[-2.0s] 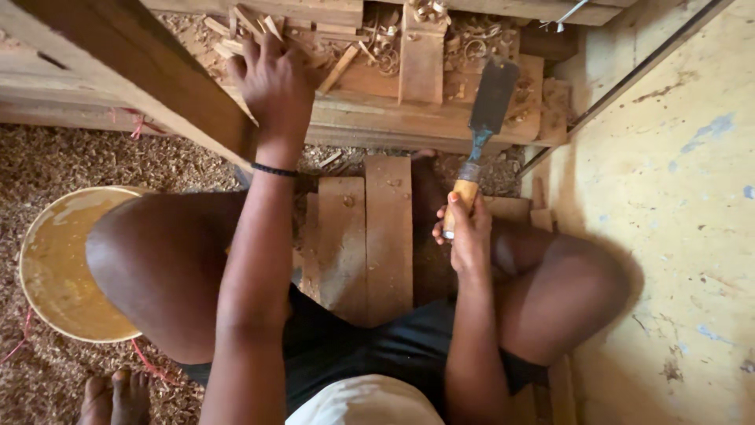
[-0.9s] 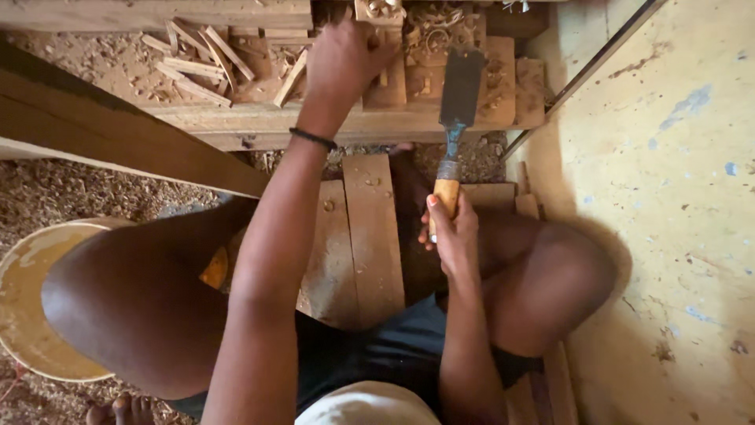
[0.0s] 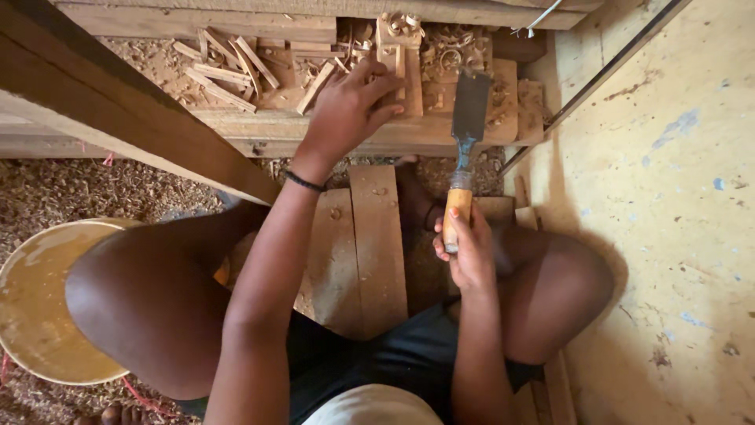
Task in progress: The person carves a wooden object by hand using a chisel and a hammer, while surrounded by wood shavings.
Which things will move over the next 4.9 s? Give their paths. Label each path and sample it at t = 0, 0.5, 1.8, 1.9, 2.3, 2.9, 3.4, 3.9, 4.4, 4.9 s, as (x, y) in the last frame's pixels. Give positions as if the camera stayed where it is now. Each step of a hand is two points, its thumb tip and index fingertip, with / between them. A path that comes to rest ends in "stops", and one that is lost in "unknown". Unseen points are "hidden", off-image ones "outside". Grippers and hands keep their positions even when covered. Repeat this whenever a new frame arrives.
wide chisel with wooden handle: (462, 159) (462, 161) (462, 224) (476, 230) (505, 219) (488, 219) (484, 212) (462, 212) (450, 204) (449, 202)
left hand: (402, 111)/(399, 82) (410, 108)/(400, 68) (417, 113)/(389, 48) (416, 113)/(380, 46) (417, 119)/(408, 86) (416, 105)/(413, 92) (416, 106)/(410, 68) (487, 195)/(487, 118) (503, 206)/(472, 194) (502, 201)/(466, 191)
right hand: (454, 210)/(451, 206) (451, 211)/(450, 208) (477, 280)/(484, 253) (489, 291)/(497, 260) (505, 290)/(524, 256) (493, 279)/(507, 249) (492, 278)/(506, 244) (480, 277)/(487, 241) (479, 270)/(477, 236) (480, 266)/(478, 234)

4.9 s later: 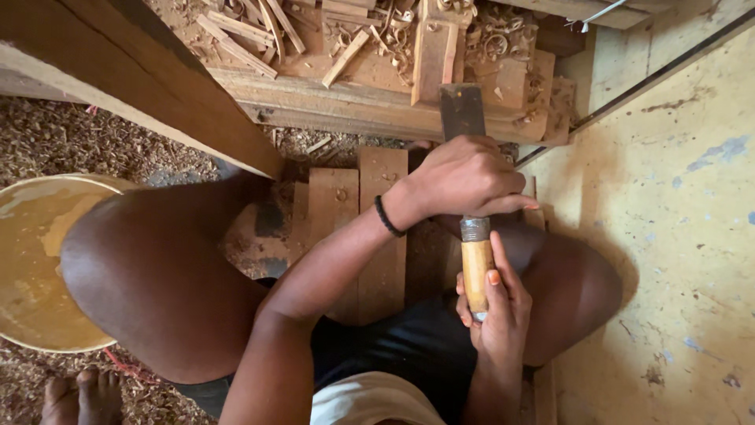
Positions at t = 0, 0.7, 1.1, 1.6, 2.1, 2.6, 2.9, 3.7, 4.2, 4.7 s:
wide chisel with wooden handle: (472, 201) (460, 202) (458, 186) (452, 178) (460, 157) (470, 146) (528, 159) (479, 187) stops
left hand: (534, 209)/(493, 192) (526, 190)/(502, 185) (520, 170)/(485, 169) (523, 167)/(487, 158) (519, 144)/(503, 141) (541, 144)/(509, 138) (574, 186)/(544, 175) (456, 107)/(453, 61) (452, 109)/(453, 67) (454, 105)/(447, 38)
right hand: (496, 271)/(493, 235) (466, 271)/(477, 230) (457, 252)/(472, 212) (451, 236)/(465, 195) (460, 221)/(475, 181) (491, 202)/(494, 164) (539, 227)/(543, 184) (474, 251)/(494, 216) (480, 253)/(494, 217) (482, 254)/(476, 233)

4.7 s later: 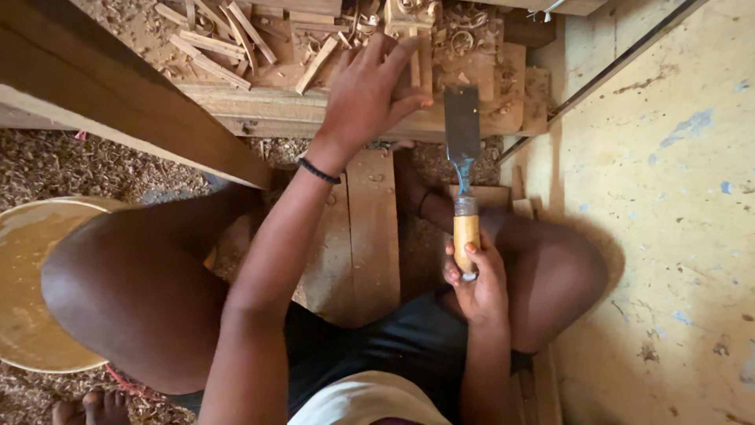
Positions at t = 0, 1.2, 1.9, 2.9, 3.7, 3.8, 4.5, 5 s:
wide chisel with wooden handle: (464, 181) (443, 200) (443, 194) (439, 193) (438, 139) (450, 152) (452, 197) (451, 195)
left hand: (429, 101)/(414, 37) (508, 207)/(480, 184) (502, 198)/(467, 184) (504, 189)/(463, 178) (511, 139)/(478, 119) (521, 158)/(488, 133) (519, 200)/(481, 188) (516, 195)/(481, 186)
right hand: (471, 246)/(464, 226) (472, 267)/(469, 231) (472, 260)/(466, 226) (457, 257)/(461, 221) (454, 197)/(458, 161) (469, 214)/(469, 174) (479, 261)/(474, 221) (480, 257)/(474, 219)

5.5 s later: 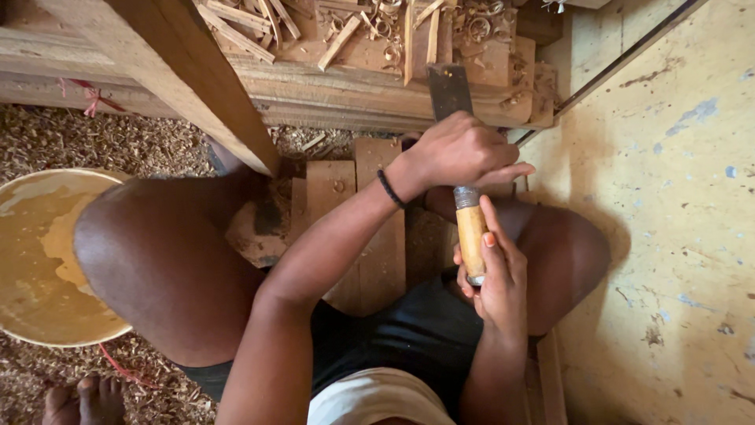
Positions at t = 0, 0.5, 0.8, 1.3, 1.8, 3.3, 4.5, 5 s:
wide chisel with wooden handle: (462, 174) (462, 174) (463, 173) (457, 173) (450, 170) (463, 122) (456, 166) (456, 145)
left hand: (527, 172)/(490, 165) (529, 174)/(490, 167) (528, 171)/(489, 165) (528, 161)/(480, 156) (523, 153)/(477, 151) (537, 119)/(509, 109) (523, 153)/(485, 149) (516, 132)/(492, 123)
right hand: (490, 233)/(482, 200) (492, 234)/(484, 201) (489, 234)/(483, 201) (477, 238)/(475, 201) (459, 234)/(463, 195) (494, 183)/(484, 146) (472, 230)/(473, 193) (465, 208)/(469, 172)

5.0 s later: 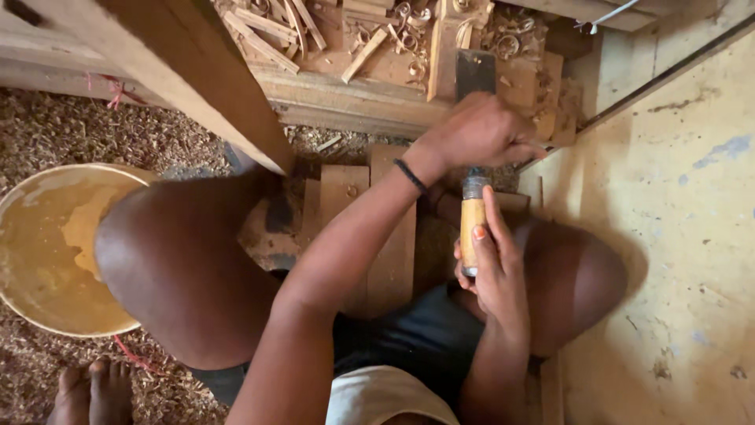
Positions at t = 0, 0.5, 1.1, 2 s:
wide chisel with wooden handle: (475, 163) (474, 142) (482, 134) (496, 155)
small wooden strip: (465, 38) (465, 38) (465, 38) (464, 54)
left hand: (538, 155)/(513, 143) (535, 133)/(516, 124) (506, 127)/(499, 108) (465, 90)/(463, 67)
right hand: (480, 229)/(486, 190) (481, 206)/(485, 171) (516, 198)/(502, 164) (498, 213)/(507, 181)

